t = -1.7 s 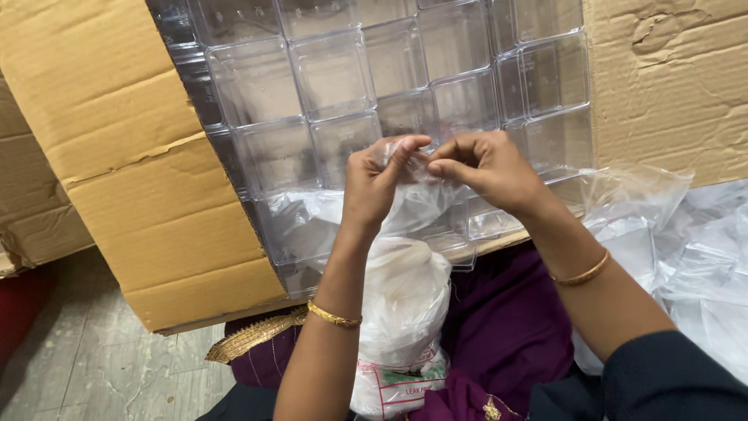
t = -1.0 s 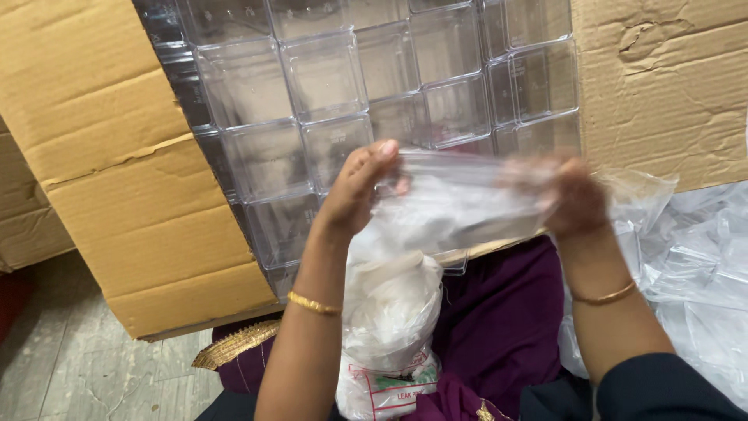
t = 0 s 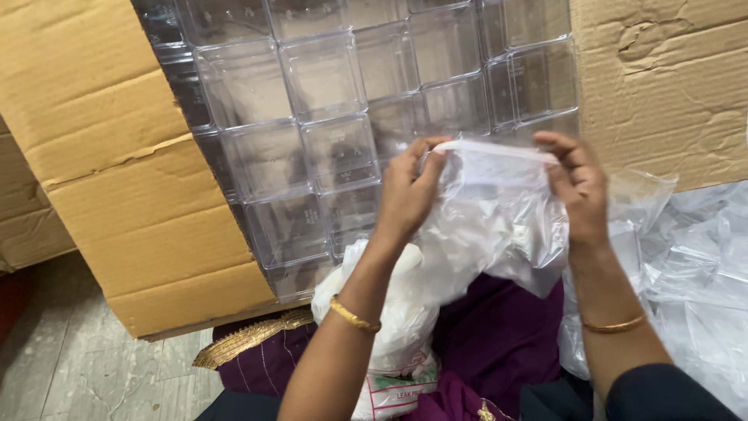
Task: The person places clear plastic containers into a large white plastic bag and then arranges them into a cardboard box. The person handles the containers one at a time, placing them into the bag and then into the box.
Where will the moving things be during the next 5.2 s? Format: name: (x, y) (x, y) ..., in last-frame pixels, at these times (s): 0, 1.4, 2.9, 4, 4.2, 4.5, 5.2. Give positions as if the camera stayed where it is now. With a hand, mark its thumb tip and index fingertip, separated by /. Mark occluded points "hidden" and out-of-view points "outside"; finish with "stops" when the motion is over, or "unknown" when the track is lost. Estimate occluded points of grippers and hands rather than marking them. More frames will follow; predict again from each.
clear plastic container: (500, 193) (629, 287) (608, 260) stops
clear plastic container: hidden hidden hidden hidden (434, 228) (429, 198) (437, 275)
thin translucent plastic bag: (500, 216) (627, 276) (612, 240) stops
thin translucent plastic bag: hidden (453, 254) (419, 278) (430, 241) (428, 251) (426, 221) (412, 270)
left hand: (436, 156)/(443, 155) (409, 213)/(401, 194) (411, 180)/(434, 195) (391, 220)/(395, 202) (393, 216)/(393, 194) (379, 179)/(393, 180) (393, 148)/(381, 161)
right hand: (545, 162)/(536, 149) (595, 226)/(599, 211) (444, 227)/(435, 224) (468, 186)/(454, 175) (473, 200)/(456, 182) (471, 154)/(453, 149) (441, 210)/(409, 212)

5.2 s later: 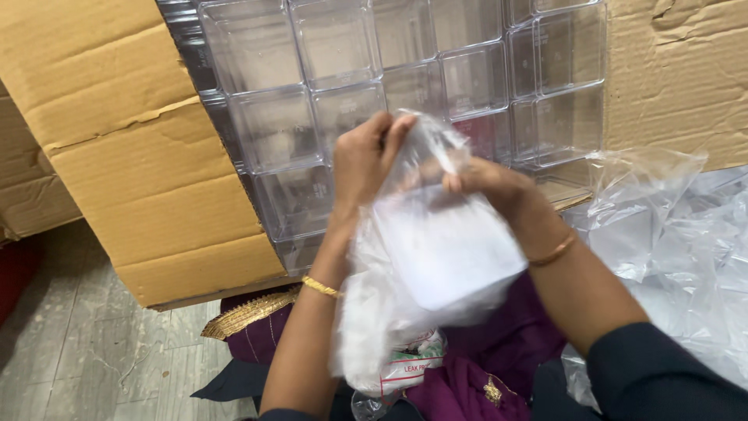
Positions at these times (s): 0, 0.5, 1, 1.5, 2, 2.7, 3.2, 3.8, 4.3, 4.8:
clear plastic container: (450, 251) (641, 256) (631, 247) (631, 247) (631, 247) hidden hidden hidden hidden hidden
thin translucent plastic bag: (427, 246) (636, 232) (634, 228) (634, 228) (634, 228) hidden hidden hidden hidden hidden
bunch of translucent plastic bags: hidden hidden (372, 237) (370, 235) (373, 227) (436, 156) (395, 37) (363, 142) (346, 157) (347, 165)
left hand: (406, 121)/(392, 134) (352, 124)/(341, 98) (349, 130)/(343, 98) (350, 131)/(343, 100) (354, 141)/(364, 131) (384, 254)/(396, 247) (267, 17)/(373, 86) (358, 99)/(371, 107) (329, 50)/(343, 58) (307, 47)/(309, 46)
right hand: (454, 185)/(420, 188) (585, 215)/(583, 201) (384, 240)/(382, 229) (392, 245)/(389, 240) (398, 231)/(396, 223) (510, 35)/(513, 25) (421, 10)/outside (380, 71)/(362, 24) (381, 66)/(388, 68) (403, 42)/(402, 43)

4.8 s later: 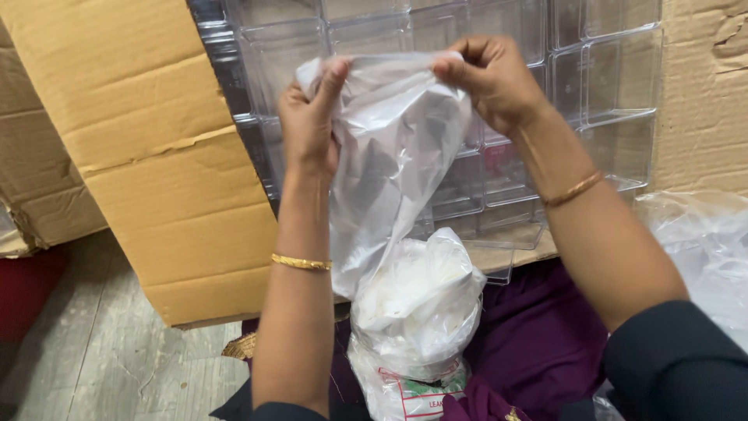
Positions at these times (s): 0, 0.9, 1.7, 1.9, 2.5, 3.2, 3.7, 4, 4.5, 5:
clear plastic container: hidden hidden outside outside outside (388, 31) (479, 161) (495, 175) stops
thin translucent plastic bag: (397, 134) (392, 77) (379, 90) (380, 84) (394, 11) (401, 49) (478, 129) (489, 170) stops
thin translucent plastic bag: hidden hidden hidden hidden hidden hidden hidden hidden (393, 111) (386, 141)
bunch of translucent plastic bags: (374, 187) (365, 200) (351, 197) (358, 206) (331, 172) (346, 187) (348, 173) (377, 159) (363, 174) (363, 198)
left hand: (340, 68)/(341, 65) (290, 38)/(305, 61) (339, 22)/(342, 15) (337, 18)/(342, 9) outside (321, 9)/(329, 13) (450, 21)/(434, 23) outside/(408, 6) (372, 28)/(375, 21) (370, 41)/(374, 25)
right hand: (439, 63)/(437, 63) (462, 27)/(452, 52) (421, 9)/(417, 22) outside/(420, 6) outside outside (471, 115)/(486, 119) (472, 105)/(465, 109) (416, 38)/(412, 34) (411, 39)/(415, 36)

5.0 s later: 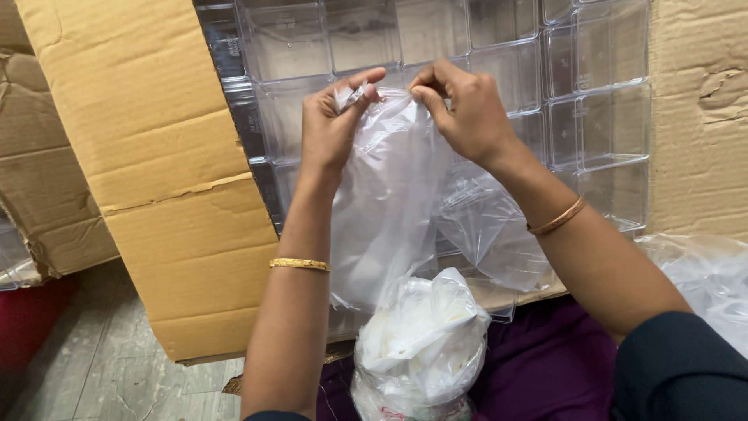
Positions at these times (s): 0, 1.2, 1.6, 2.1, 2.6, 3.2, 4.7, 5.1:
clear plastic container: hidden (362, 34) (362, 34) (337, 62) (451, 206) (499, 228) stops
clear plastic container: hidden hidden hidden hidden hidden (433, 17) (436, 17) (451, 29)
thin translucent plastic bag: (392, 181) (399, 164) (363, 149) (326, 84) (433, 182) (505, 211) stops
bunch of translucent plastic bags: (368, 234) (355, 252) (350, 261) (342, 215) (334, 213) (381, 177) (402, 170) (402, 174)
left hand: (377, 90)/(381, 75) (333, 91)/(335, 115) (357, 79)/(353, 65) (267, 30)/(277, 45) (401, 46)/(393, 50) (358, 47)/(401, 58) (383, 3)/outside outside
right hand: (415, 89)/(419, 86) (467, 83)/(469, 97) (443, 82)/(415, 72) (372, 31)/(366, 36) (439, 83)/(398, 115) (432, 97)/(426, 58) outside outside

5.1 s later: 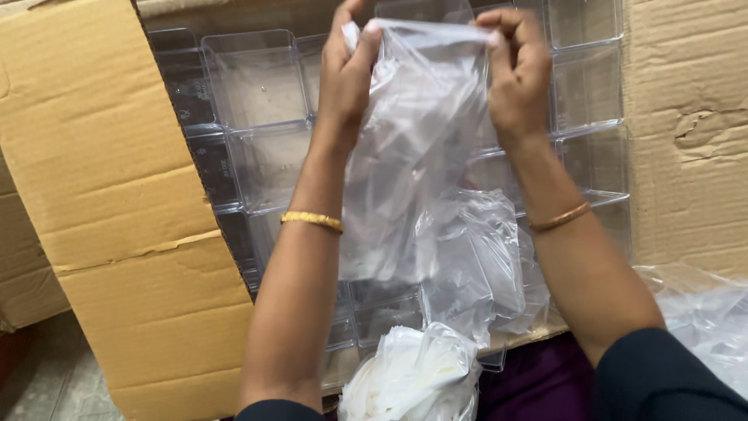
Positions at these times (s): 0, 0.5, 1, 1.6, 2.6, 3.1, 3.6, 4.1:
clear plastic container: (430, 72) (431, 132) (488, 209) (428, 301) stops
clear plastic container: hidden hidden hidden hidden (451, 64) (463, 57) (443, 123) (431, 170)
thin translucent plastic bag: (421, 129) (422, 151) (477, 209) (439, 281) stops
thin translucent plastic bag: hidden hidden hidden hidden (439, 109) (453, 97) (441, 131) (427, 163)
bunch of translucent plastic bags: (386, 210) (384, 254) (396, 266) (393, 188) (406, 183) (414, 178) (385, 203) (369, 225)
left hand: (372, 32)/(371, 9) (378, 85)/(374, 90) (456, 98)/(438, 113) (415, 97)/(429, 78) (408, 48)/(394, 49) (420, 32)/(418, 46) (394, 74)/(396, 97) (408, 62)/(402, 85)
right hand: (490, 37)/(480, 27) (465, 89)/(454, 99) (486, 147)/(448, 167) (446, 117)/(443, 100) (481, 38)/(473, 12) (506, 18)/outside (475, 87)/(473, 84) (474, 97)/(438, 107)

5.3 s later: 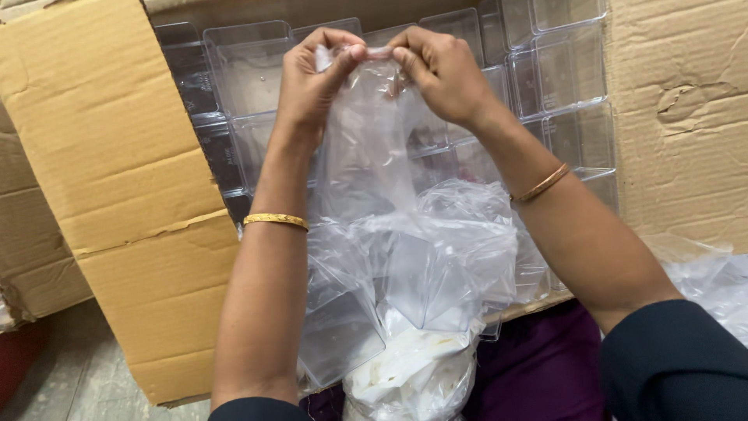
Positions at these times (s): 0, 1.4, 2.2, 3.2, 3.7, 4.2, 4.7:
clear plastic container: hidden (355, 61) (439, 123) (443, 407) stops
thin translucent plastic bag: (372, 129) (363, 117) (441, 138) (444, 404) stops
bunch of translucent plastic bags: (356, 175) (349, 180) (397, 197) (365, 151) (367, 121) (371, 136) (379, 169)
left hand: (362, 47)/(361, 43) (311, 37)/(308, 49) (391, 71)/(389, 84) (326, 35)/(359, 37) (344, 69)/(343, 61) (346, 89)/(344, 84) (320, 128)/(321, 149)
right hand: (395, 54)/(390, 56) (406, 28)/(387, 15) (457, 81)/(460, 76) (379, 104)/(370, 51) (396, 80)/(395, 70) (398, 71)/(385, 67) (447, 113)/(441, 124)

